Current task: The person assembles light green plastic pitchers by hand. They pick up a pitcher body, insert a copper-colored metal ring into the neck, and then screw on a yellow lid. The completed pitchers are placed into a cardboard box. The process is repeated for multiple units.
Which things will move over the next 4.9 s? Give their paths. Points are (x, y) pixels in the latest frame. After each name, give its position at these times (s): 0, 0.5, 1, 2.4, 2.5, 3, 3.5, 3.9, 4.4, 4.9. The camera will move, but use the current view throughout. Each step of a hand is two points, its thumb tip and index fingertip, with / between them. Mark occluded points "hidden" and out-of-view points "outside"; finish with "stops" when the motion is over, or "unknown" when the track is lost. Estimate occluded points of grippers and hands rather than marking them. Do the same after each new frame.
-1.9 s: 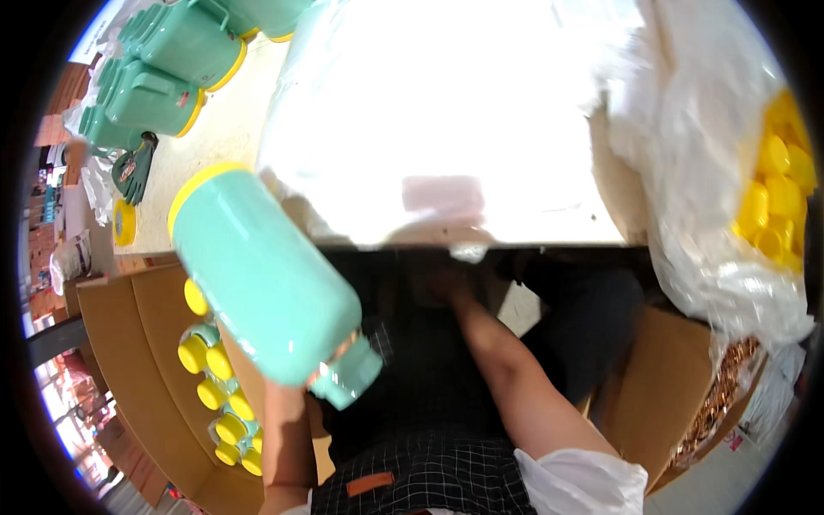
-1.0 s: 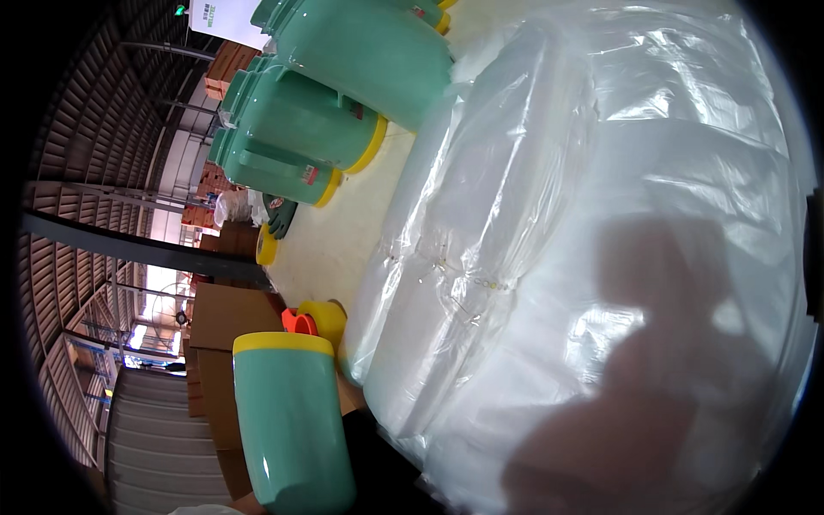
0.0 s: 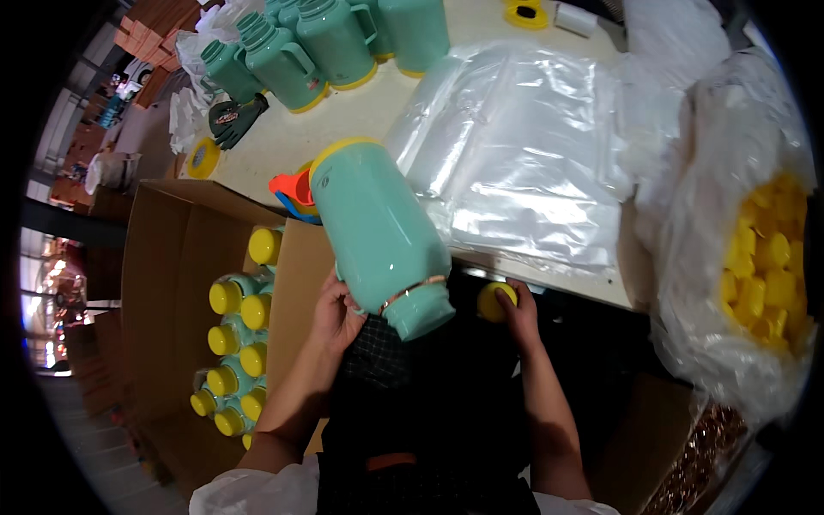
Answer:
light green pitcher: (380, 236) (415, 314) (502, 408) (408, 318) (372, 309) (203, 341) (209, 355) stops
yellow lid: (496, 301) (430, 404) hidden (429, 399) (422, 395) (189, 317) (195, 354) stops
clear plastic bag: hidden hidden hidden (391, 309) (351, 302) (203, 337) hidden hidden hidden hidden
light green pitcher: (283, 67) (283, 67) (283, 67) (283, 67) (283, 67) (283, 67) (283, 67) (279, 68) (329, 102) (412, 369)
left hand: (348, 286)/(353, 261) (363, 348)/(370, 306) (579, 327)/(580, 316) (368, 386)/(347, 354) (345, 383)/(320, 362) (199, 361)/(206, 369) (178, 321)/(160, 315) (257, 46)/(246, 29) (215, 106)/(211, 90) (450, 336)/(456, 272)
right hand: (501, 294)/(507, 283) (489, 404)/(521, 366) (536, 396)/(538, 359) (418, 408)/(441, 366) (394, 409)/(405, 355) (291, 394)/(267, 346) (408, 295)/(413, 259) (394, 328)/(396, 293) (432, 297)/(480, 244) (655, 457)/(660, 455)

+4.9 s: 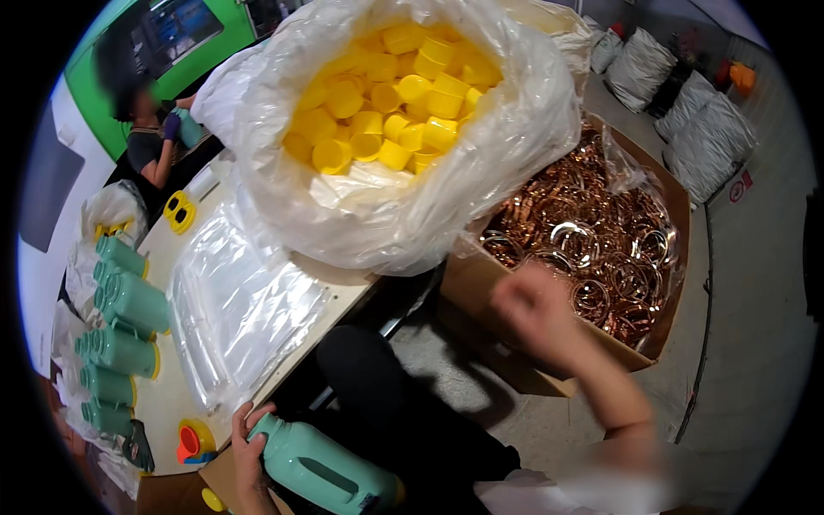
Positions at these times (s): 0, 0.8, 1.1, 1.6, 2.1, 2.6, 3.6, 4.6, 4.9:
light green pitcher: (328, 471) (331, 462) (341, 451) (345, 458) (346, 460) (348, 469) (316, 429) (365, 415) (371, 413)
copper metal ring: hidden hidden hidden (284, 434) (294, 447) (309, 468) (324, 467) hidden hidden
yellow lid: hidden hidden hidden hidden hidden hidden hidden (379, 138) (302, 132)
left hand: (263, 434)/(251, 404) (262, 427)/(262, 417) (269, 421)/(267, 403) (278, 441)/(268, 429) (280, 446)/(273, 438) (285, 470)/(273, 456) (297, 443)/(315, 429) (321, 442)/(316, 416) (323, 443)/(322, 416)
right hand: (501, 301)/(501, 294) (558, 199)/(557, 195) (429, 283)/(427, 280) (292, 433)/(288, 424) (300, 435)/(297, 430) (307, 438)/(295, 424) (323, 501)/(299, 478) (376, 151)/(386, 130) (292, 183)/(309, 140)

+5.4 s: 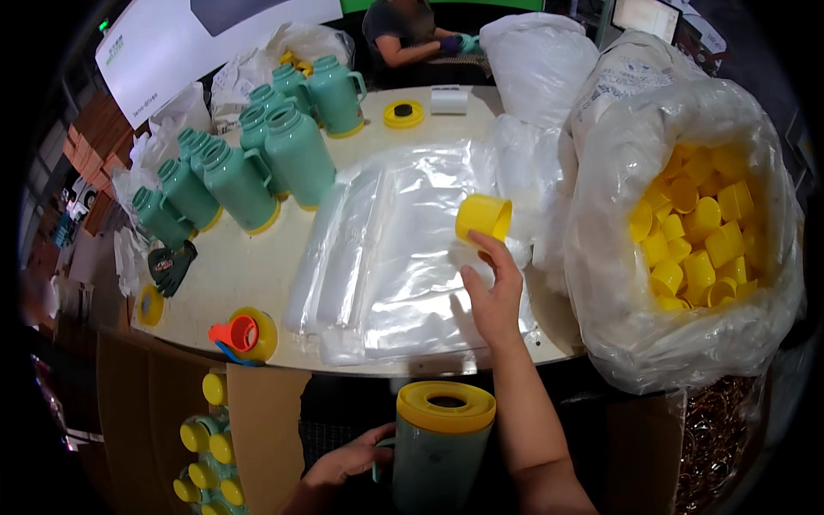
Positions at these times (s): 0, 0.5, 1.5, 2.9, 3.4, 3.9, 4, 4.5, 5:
yellow lid: (483, 219) (463, 217) (461, 226) (446, 234) (444, 235) (435, 232) (430, 238) (444, 232) (411, 274)
left hand: (396, 454)/(406, 428) (400, 458)/(411, 427) (396, 458)/(408, 428) (398, 465)/(413, 429) stops
right hand: (461, 271)/(467, 239) (439, 271)/(446, 237) (439, 273)/(452, 234) (435, 277)/(444, 243) (434, 276)/(442, 241) (424, 279)/(431, 245) (423, 280)/(430, 246) (434, 275)/(444, 243) (434, 286)/(433, 278)

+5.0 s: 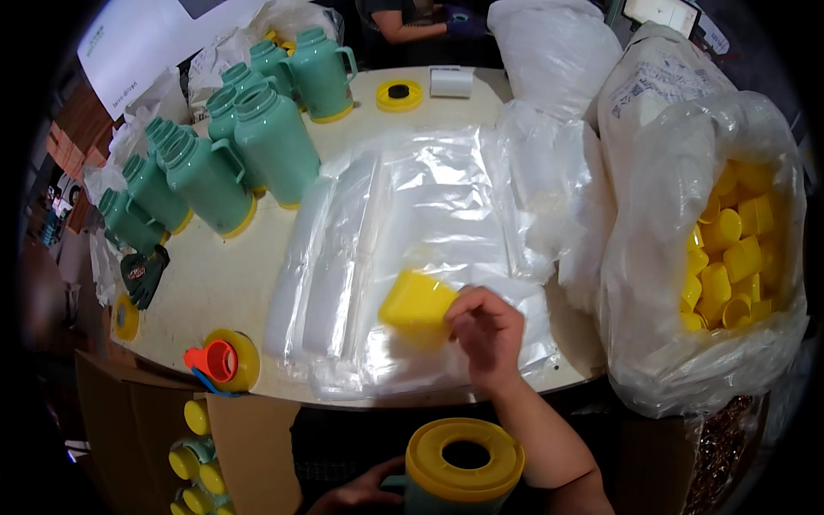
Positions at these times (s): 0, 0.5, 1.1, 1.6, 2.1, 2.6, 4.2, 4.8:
light green pitcher: (461, 475) (458, 473) (400, 446) (385, 478) outside (469, 501) (132, 423) (176, 429)
yellow lid: (418, 304) (436, 265) (545, 308) outside hidden hidden (136, 432) (169, 406)
clear plastic bag: hidden hidden hidden hidden (442, 282) (437, 301) (128, 413) (175, 431)
left hand: (400, 500)/(403, 461) (407, 501)/(415, 456) (357, 455)/(368, 435) (339, 492)/(344, 468) (483, 362)/(477, 363) (492, 401)/(501, 412) (162, 460)/(173, 456) (159, 425)/(143, 414)
right hand: (448, 319)/(446, 310) (443, 314)/(445, 281) (561, 343)/(581, 293) outside/(488, 504) (492, 496)/(482, 483) (507, 415)/(512, 406) outside/(148, 493) (361, 446)/(367, 406)

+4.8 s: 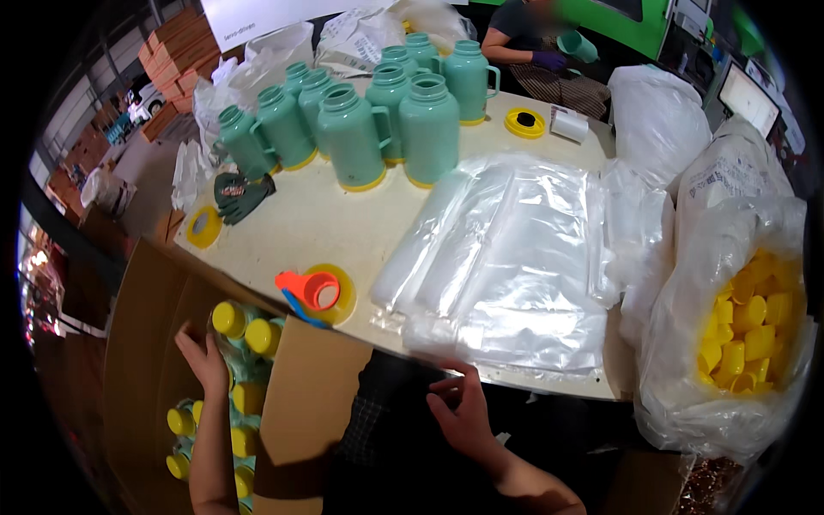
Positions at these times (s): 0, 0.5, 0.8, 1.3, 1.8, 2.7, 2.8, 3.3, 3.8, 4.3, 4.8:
light green pitcher: (429, 131) (424, 134) (390, 146) (431, 443) (458, 444) (463, 444) (463, 445) (465, 443) (462, 448) (441, 441) (435, 457)
left hand: (204, 338)/(190, 323) (421, 105)/(411, 85) (353, 140)/(342, 144) (444, 392)/(423, 388) (476, 400)/(458, 392) (477, 407)/(460, 392) (476, 407)/(459, 392) (478, 408)/(459, 396) (475, 410)/(458, 398) (447, 390)/(439, 385) (474, 414)/(489, 394)
right hand: (428, 399)/(446, 364) (427, 404)/(443, 371) (431, 393)/(447, 366) (471, 366)/(457, 352) (519, 306)/(536, 280) (516, 304)/(526, 288) (517, 302)/(517, 302) (524, 297)/(519, 301) (500, 382)/(494, 380) (488, 340)/(486, 326) (594, 446)/(603, 431)

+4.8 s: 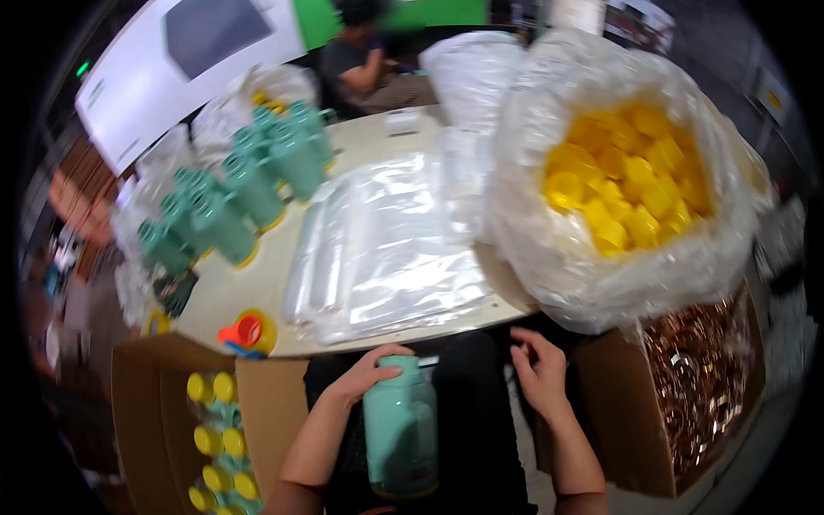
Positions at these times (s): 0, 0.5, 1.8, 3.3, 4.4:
light green pitcher: (400, 427) (394, 422) (406, 432) (406, 452) (424, 383)
copper metal ring: hidden hidden hidden (402, 453) (463, 394)
left hand: (401, 373)/(409, 355) (367, 368)/(388, 348) (386, 379)/(390, 357) (380, 411)/(382, 402) (416, 414)/(418, 400)
right hand: (516, 351)/(514, 334) (375, 347)/(362, 345) (645, 301)/(639, 294) (388, 405)/(373, 392) (547, 197)/(558, 185)

